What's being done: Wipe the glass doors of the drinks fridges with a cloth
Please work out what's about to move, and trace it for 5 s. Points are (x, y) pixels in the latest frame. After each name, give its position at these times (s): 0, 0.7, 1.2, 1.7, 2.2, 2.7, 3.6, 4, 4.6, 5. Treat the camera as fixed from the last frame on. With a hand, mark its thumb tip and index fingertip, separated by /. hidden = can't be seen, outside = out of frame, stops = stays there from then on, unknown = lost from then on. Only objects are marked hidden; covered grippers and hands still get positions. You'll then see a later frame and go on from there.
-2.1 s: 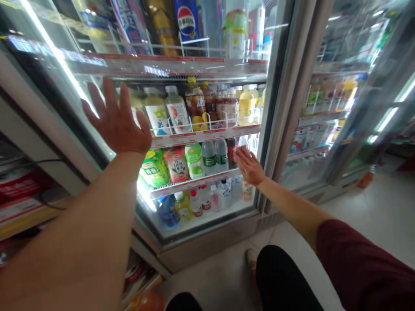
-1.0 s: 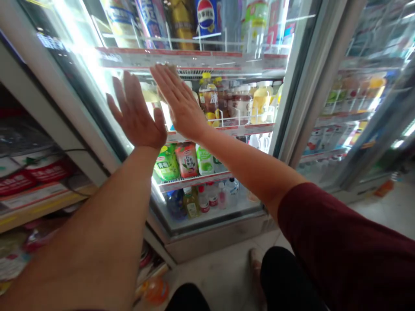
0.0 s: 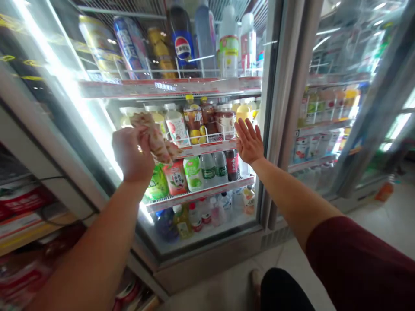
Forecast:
beige patterned cloth: (153, 138) (189, 155) (192, 165) (212, 181) (180, 166) (209, 171) (188, 200) (147, 165) (154, 206) (164, 196)
left hand: (145, 135)/(143, 128) (193, 166)/(198, 148) (194, 176)/(198, 158) (205, 189)/(223, 182) (181, 179)/(188, 166) (207, 181)/(217, 171) (182, 210)/(196, 200) (176, 195)/(183, 179) (155, 219)/(155, 205) (166, 208)/(165, 196)

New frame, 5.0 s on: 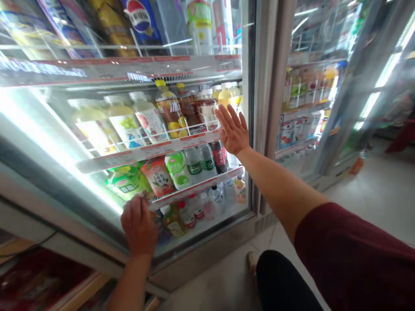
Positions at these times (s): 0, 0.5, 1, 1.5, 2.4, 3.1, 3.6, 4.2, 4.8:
beige patterned cloth: (143, 201) (92, 211) (194, 206) (186, 174) (193, 196) (145, 175) (189, 200) (142, 182) (168, 159)
left hand: (148, 213)/(143, 201) (117, 217)/(88, 208) (196, 217)/(198, 203) (185, 191)/(186, 176) (191, 210)/(194, 195) (157, 190)/(148, 177) (188, 217)/(194, 201) (149, 194)/(141, 180) (168, 176)/(168, 158)

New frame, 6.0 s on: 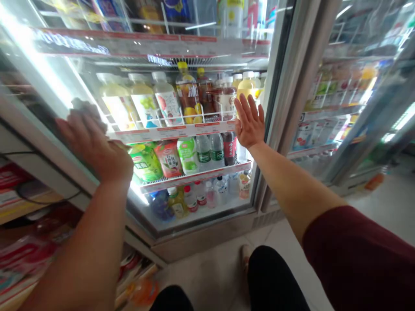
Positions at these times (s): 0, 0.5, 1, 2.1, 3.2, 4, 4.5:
beige patterned cloth: (88, 117) (203, 159) (139, 119) (179, 114) (158, 168) (150, 152) (151, 144)
left hand: (105, 133)/(89, 115) (198, 172)/(211, 161) (148, 138)/(140, 120) (179, 133)/(179, 114) (159, 176)/(167, 166) (153, 167)/(152, 150) (149, 158)/(150, 142)

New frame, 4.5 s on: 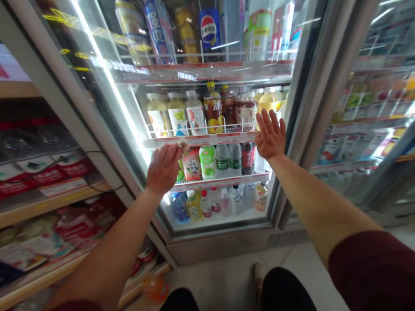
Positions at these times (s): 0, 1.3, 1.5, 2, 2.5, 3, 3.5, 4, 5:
beige patterned cloth: (180, 149) (172, 146) (155, 138) (185, 155) (160, 139) (188, 156) (168, 139) (187, 150) (190, 149)
left hand: (178, 161)/(180, 147) (170, 161)/(173, 146) (162, 158)/(160, 140) (174, 163)/(181, 151) (166, 158)/(165, 142) (174, 164)/(188, 156) (172, 160)/(177, 144) (177, 162)/(191, 151) (182, 161)/(195, 150)

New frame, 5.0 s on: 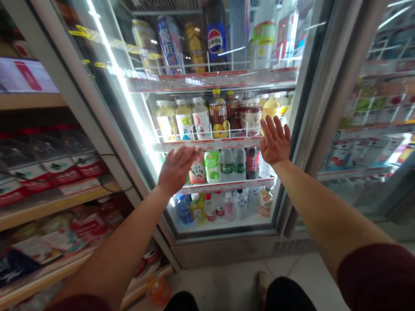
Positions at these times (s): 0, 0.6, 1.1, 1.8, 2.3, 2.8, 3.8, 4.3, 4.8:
beige patterned cloth: (196, 153) (209, 160) (191, 145) (188, 145) (202, 155) (188, 138) (211, 155) (183, 125) (218, 122)
left hand: (188, 164)/(201, 154) (198, 169)/(211, 159) (194, 165)/(197, 150) (192, 164)/(194, 148) (192, 166)/(206, 158) (187, 154)/(195, 140) (199, 165)/(214, 155) (188, 144)/(191, 127) (212, 136)/(210, 112)
right hand: (262, 138)/(260, 119) (262, 138)/(260, 119) (262, 138)/(261, 118) (263, 138)/(261, 118) (263, 138)/(261, 118) (263, 138)/(260, 119) (263, 137)/(260, 119) (263, 137)/(260, 118) (218, 147)/(210, 127)

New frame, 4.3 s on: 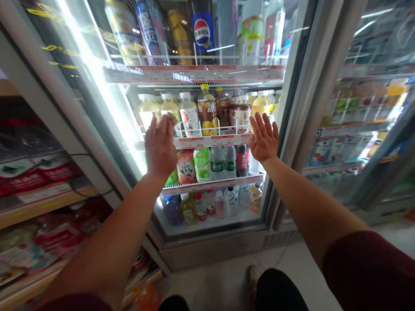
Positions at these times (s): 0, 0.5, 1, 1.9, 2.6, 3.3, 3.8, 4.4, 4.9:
beige patterned cloth: (169, 123) (206, 120) (194, 106) (154, 89) (154, 82) (176, 65) (179, 107) (232, 53) (222, 69)
left hand: (175, 144)/(177, 125) (200, 134)/(197, 109) (165, 149)/(155, 129) (165, 150)/(155, 129) (165, 149)/(155, 130) (165, 150)/(155, 129) (165, 150)/(155, 129) (164, 150)/(153, 130) (151, 110)/(127, 73)
right hand: (251, 136)/(248, 118) (207, 147)/(198, 126) (200, 132)/(187, 110) (180, 106)/(159, 94) (180, 105)/(159, 89) (190, 106)/(166, 87) (202, 118)/(181, 107) (232, 88)/(224, 64) (227, 103)/(214, 81)

